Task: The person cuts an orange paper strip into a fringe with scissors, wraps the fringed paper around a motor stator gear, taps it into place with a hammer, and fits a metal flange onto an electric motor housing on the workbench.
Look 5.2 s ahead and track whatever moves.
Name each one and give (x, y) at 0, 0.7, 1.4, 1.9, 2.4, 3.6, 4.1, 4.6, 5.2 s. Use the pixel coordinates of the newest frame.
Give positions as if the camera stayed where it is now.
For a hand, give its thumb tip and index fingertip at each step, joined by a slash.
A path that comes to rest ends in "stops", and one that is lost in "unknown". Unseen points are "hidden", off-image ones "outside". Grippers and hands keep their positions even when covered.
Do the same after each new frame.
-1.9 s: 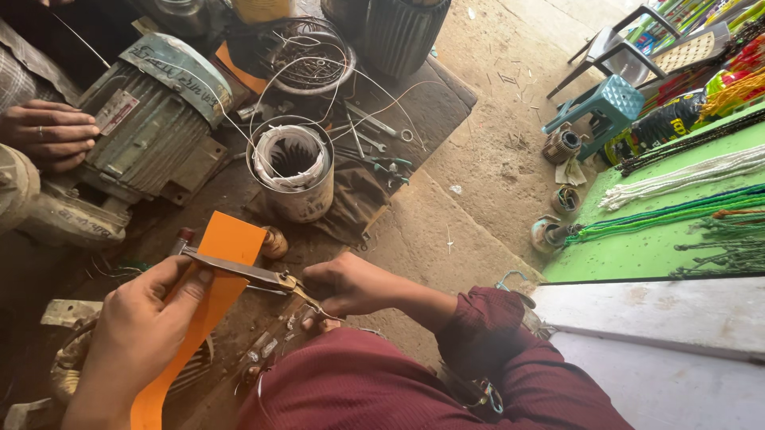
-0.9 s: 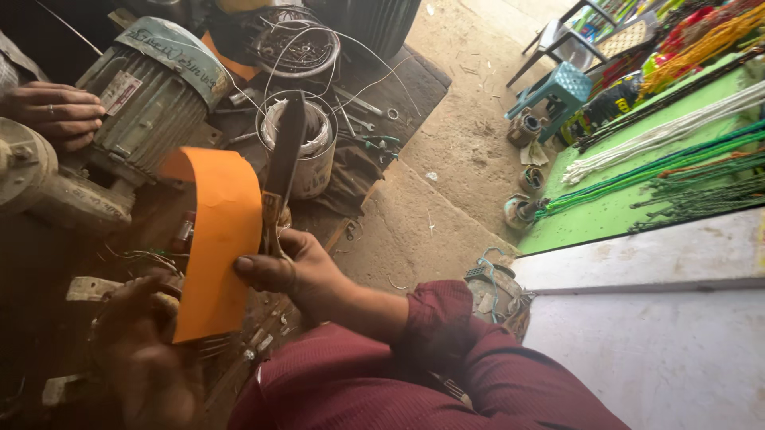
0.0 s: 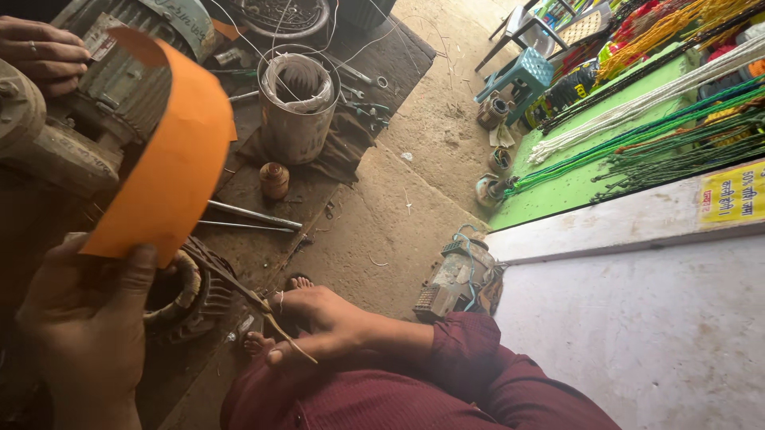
long orange paper strip: (185, 137) (205, 180) (164, 204) (146, 199) (173, 192) (121, 241) (120, 234) (157, 228) (125, 244)
brass-handled scissors: (253, 299) (246, 285) (229, 290) (217, 315) (198, 320) (225, 280) (226, 308) (224, 292) (217, 289)
left hand: (146, 250)/(127, 237) (141, 252)/(138, 241) (105, 253)/(124, 237) (80, 277)/(64, 254) (97, 294)/(54, 276) (78, 277)/(100, 252) (83, 282)/(108, 249) (98, 288)/(105, 254) (65, 315)/(76, 274)
right hand: (277, 360)/(279, 331) (264, 336)/(256, 323) (259, 356)/(245, 333) (253, 375)/(253, 343) (236, 377)/(253, 354) (256, 344)/(252, 322) (263, 365)/(258, 341) (256, 352)/(262, 338) (250, 347)/(257, 331)

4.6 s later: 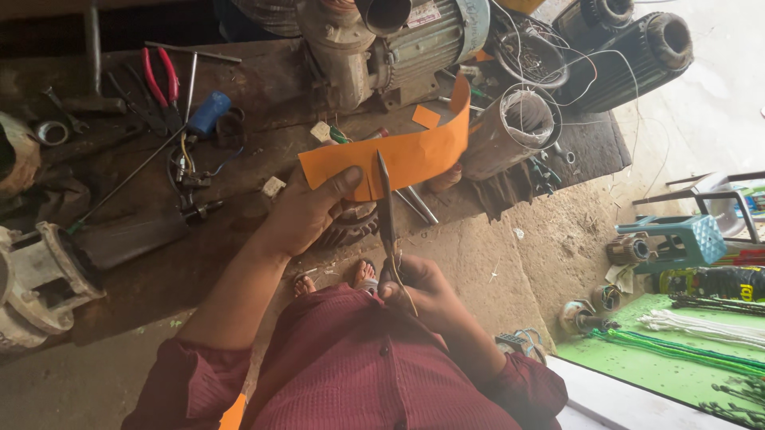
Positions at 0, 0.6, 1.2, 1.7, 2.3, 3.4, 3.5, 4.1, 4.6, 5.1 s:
long orange paper strip: (404, 159) (384, 156) (369, 164) (359, 178) (354, 182) (356, 191) (357, 191) (354, 187) (355, 186) (333, 175)
brass-handled scissors: (388, 233) (386, 227) (380, 243) (388, 238) (385, 250) (386, 245) (387, 244) (387, 245) (381, 243) (381, 253)
left hand: (351, 172)/(359, 154) (328, 174)/(341, 155) (348, 176)/(335, 158) (337, 184)/(346, 164) (343, 189)/(346, 173) (331, 205)/(342, 182) (338, 205)/(347, 186) (329, 199)/(345, 178) (326, 199)/(339, 175) (317, 182)/(323, 167)
right hand: (383, 292)/(384, 286) (382, 284)/(385, 278) (378, 298)/(374, 280) (388, 298)/(389, 282) (390, 310)/(383, 288) (380, 299)/(389, 293) (381, 298)/(389, 292) (390, 303)/(390, 288) (376, 296)/(384, 290) (391, 312)/(384, 288)

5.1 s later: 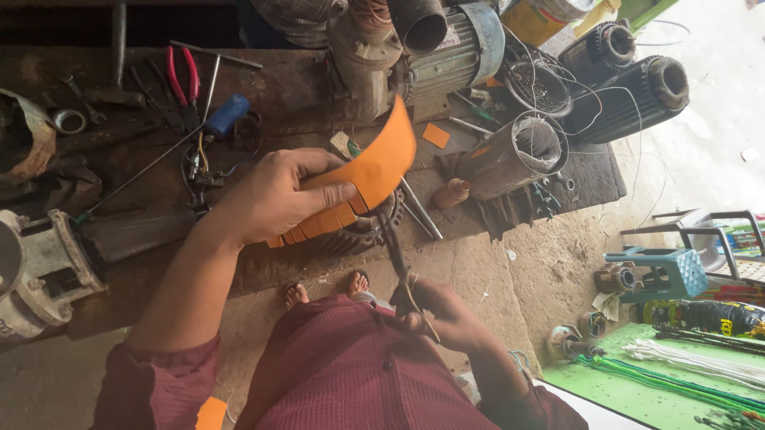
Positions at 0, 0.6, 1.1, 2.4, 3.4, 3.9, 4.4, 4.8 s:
long orange paper strip: (365, 185) (374, 201) (386, 193) (390, 194) (390, 194) (383, 186) (388, 191) (389, 188)
left hand: (351, 191)/(354, 176) (362, 213)/(369, 198) (374, 200)/(380, 187) (366, 200)/(370, 190) (356, 203)/(364, 189) (360, 185)/(361, 178) (358, 193)/(359, 188) (357, 191)/(361, 185)
right hand: (410, 325)/(398, 300) (401, 313)/(404, 300) (422, 328)/(404, 303) (407, 314)/(406, 302) (397, 308)/(397, 294) (412, 320)/(405, 302) (394, 310)/(400, 301) (411, 317)/(405, 298)

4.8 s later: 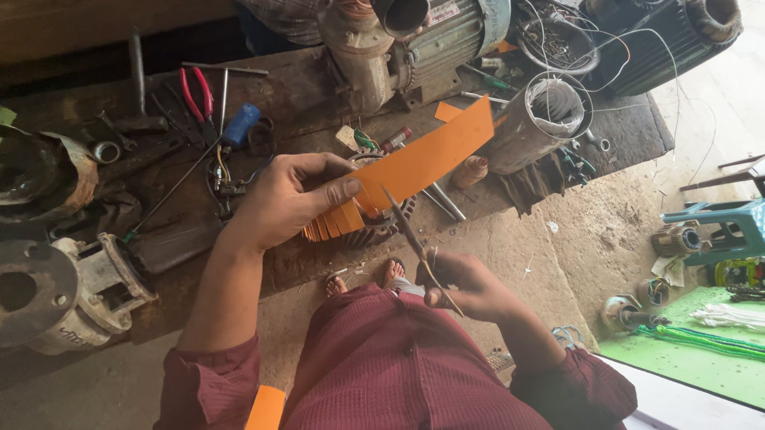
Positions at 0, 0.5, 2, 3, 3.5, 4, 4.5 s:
long orange paper strip: (388, 177) (391, 180) (380, 184) (372, 188) (372, 190) (375, 188) (378, 187)
brass-handled scissors: (415, 245) (412, 242) (420, 241) (418, 236) (422, 244) (419, 234) (430, 236)

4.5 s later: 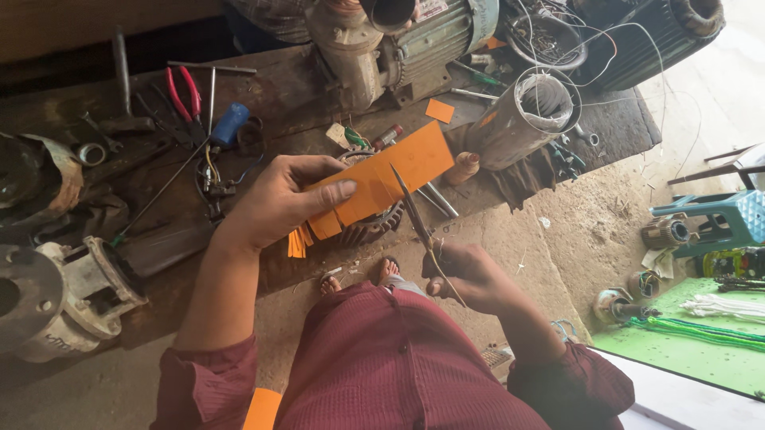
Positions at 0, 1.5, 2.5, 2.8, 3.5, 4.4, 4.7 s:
long orange paper strip: (368, 185) (399, 174) (435, 186) (441, 188) (396, 164) (342, 159) (343, 131)
brass-handled scissors: (422, 233) (449, 198) (495, 199) (488, 201) (456, 203) (443, 196) (443, 196)
left hand: (348, 190)/(356, 185) (407, 154)/(401, 149) (445, 161)/(440, 154) (451, 165)/(446, 161) (391, 169)/(375, 175) (360, 170)/(385, 138) (315, 150)/(306, 144)
right hand: (429, 290)/(431, 277) (462, 249)/(462, 243) (515, 248)/(493, 237) (499, 248)/(494, 239) (458, 227)/(468, 216) (444, 165)/(420, 148) (397, 134)/(387, 119)

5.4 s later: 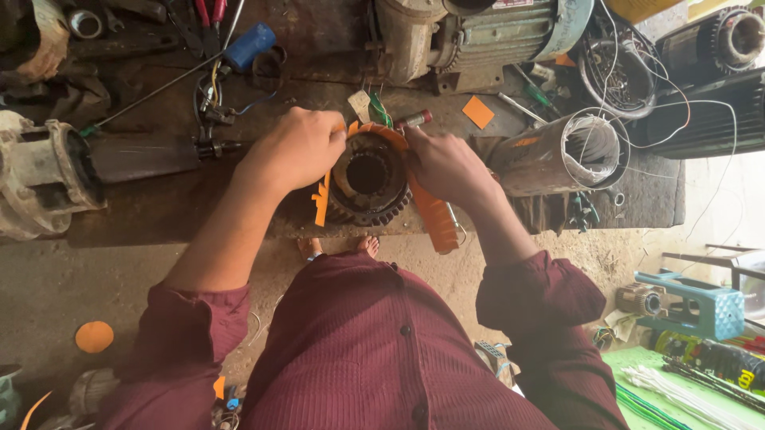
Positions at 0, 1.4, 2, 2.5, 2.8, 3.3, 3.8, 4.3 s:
long orange paper strip: (373, 128) (374, 135) (373, 138) (373, 144) (375, 144) (374, 148) (371, 150) (366, 146)
left hand: (341, 130)/(343, 130) (339, 203)/(362, 172) (336, 207)/(349, 177) (345, 210)/(363, 184) (352, 204)/(360, 184) (359, 212)/(375, 192) (360, 216)/(369, 191) (364, 218)/(370, 195)
right hand: (407, 156)/(406, 132) (382, 210)/(399, 189) (375, 218)/(380, 199) (373, 233)/(396, 195) (396, 209)/(400, 194) (384, 217)/(387, 196) (399, 209)/(401, 188) (385, 208)/(383, 190)

